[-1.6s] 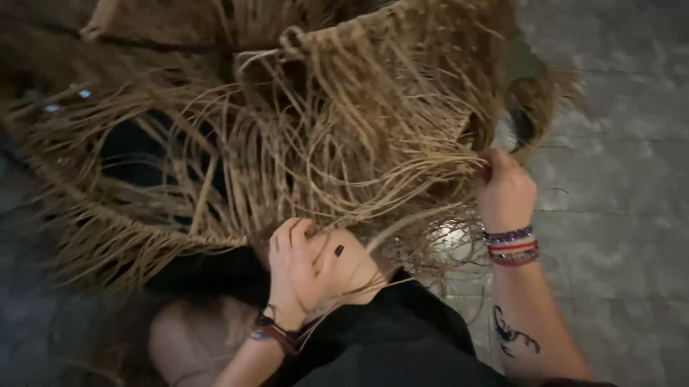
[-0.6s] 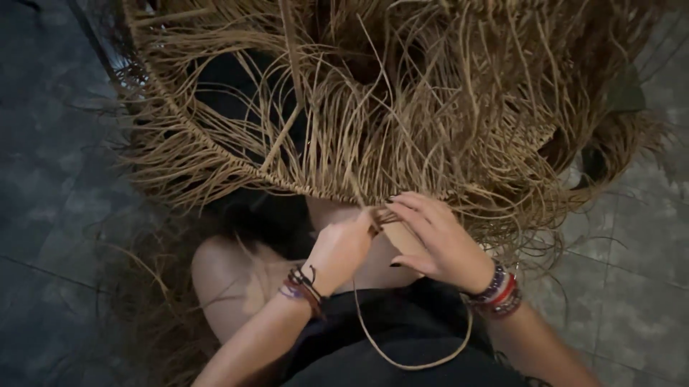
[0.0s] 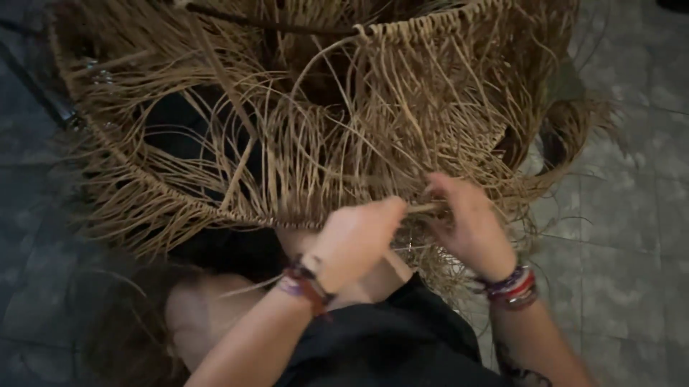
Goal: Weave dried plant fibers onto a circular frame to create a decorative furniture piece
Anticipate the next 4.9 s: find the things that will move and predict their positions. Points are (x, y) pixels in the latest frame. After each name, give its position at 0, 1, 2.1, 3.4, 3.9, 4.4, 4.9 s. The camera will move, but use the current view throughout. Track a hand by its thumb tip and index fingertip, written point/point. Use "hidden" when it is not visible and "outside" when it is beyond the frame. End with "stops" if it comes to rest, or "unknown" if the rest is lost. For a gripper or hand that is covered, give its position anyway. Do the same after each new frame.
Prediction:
long dried plant fiber strand: (418, 209) (427, 196) (213, 277) (127, 333) (113, 295) (116, 291) (108, 309)
left hand: (391, 219)/(387, 212) (413, 202)/(407, 203) (213, 302)/(209, 286) (101, 344)/(37, 349) (106, 325)/(95, 324) (57, 340)/(57, 339) (65, 341)/(56, 347)
right hand: (435, 214)/(433, 176) (467, 200)/(454, 172) (255, 288)/(210, 268) (136, 268)/(117, 281) (120, 272)/(107, 251) (196, 252)/(116, 241) (163, 287)/(105, 276)

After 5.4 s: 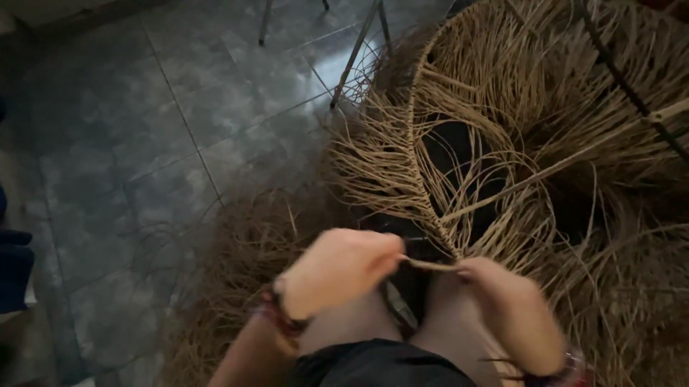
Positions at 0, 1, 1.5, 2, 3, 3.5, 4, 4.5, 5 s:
long dried plant fiber strand: (428, 264) (419, 261) (422, 249) (418, 265) (405, 248) (434, 245) (477, 296) (500, 309) (502, 303)
left hand: (390, 265)/(384, 261) (352, 253)/(349, 255) (368, 240)/(363, 242) (356, 251)/(352, 255) (354, 248)/(341, 249) (397, 252)/(398, 246) (451, 287)/(454, 281) (481, 304)/(487, 300) (472, 286)/(485, 281)
right hand: (470, 288)/(458, 271) (502, 296)/(490, 288) (491, 278)/(473, 276) (497, 274)/(482, 263) (565, 286)/(544, 261) (546, 292)/(539, 266) (515, 307)/(500, 270) (530, 330)/(517, 300) (550, 351)/(539, 327)

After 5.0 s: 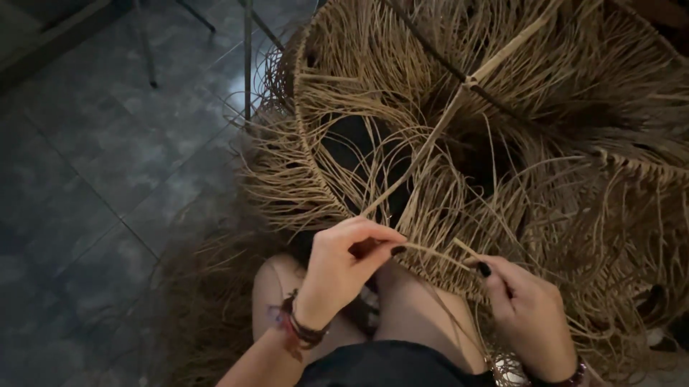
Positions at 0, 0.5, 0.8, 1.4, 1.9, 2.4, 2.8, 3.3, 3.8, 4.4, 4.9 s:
long dried plant fiber strand: (433, 253) (436, 255) (439, 256) (465, 280) (453, 289) (460, 294) (455, 258) (471, 275) (468, 268) (453, 245) (455, 253)
left hand: (396, 250)/(405, 241) (426, 260)/(441, 239) (416, 252)/(433, 234) (458, 279)/(461, 257) (434, 297)/(442, 261) (442, 289)/(452, 251) (416, 257)/(414, 211) (463, 280)/(464, 242) (453, 268)/(460, 263) (390, 244)/(381, 238) (404, 251)/(411, 245)
right hand: (490, 277)/(476, 258) (457, 279)/(437, 258) (468, 275)/(452, 259) (489, 290)/(476, 276) (486, 300)/(472, 289) (486, 293)/(473, 287) (522, 285)/(508, 276) (493, 282)/(483, 278) (493, 279)/(483, 276) (537, 281)/(523, 289) (510, 275)/(497, 278)

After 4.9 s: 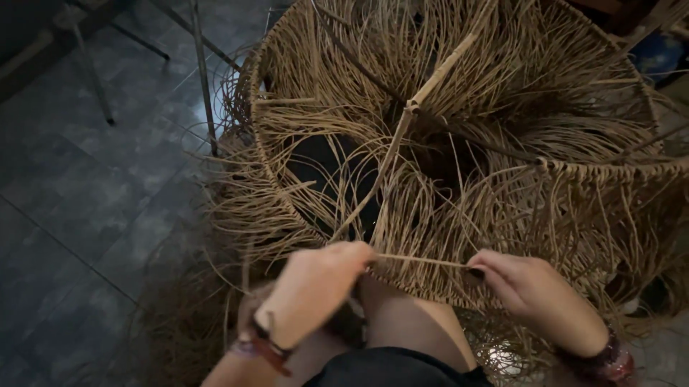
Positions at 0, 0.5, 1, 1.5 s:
long dried plant fiber strand: (418, 260) (378, 248) (385, 248) (421, 263)
left hand: (364, 267)/(371, 260) (294, 233)/(299, 216) (293, 224)/(303, 207) (357, 268)/(367, 203)
right hand: (474, 274)/(463, 277) (480, 290)/(465, 281) (483, 299)/(472, 297) (514, 282)/(489, 255)

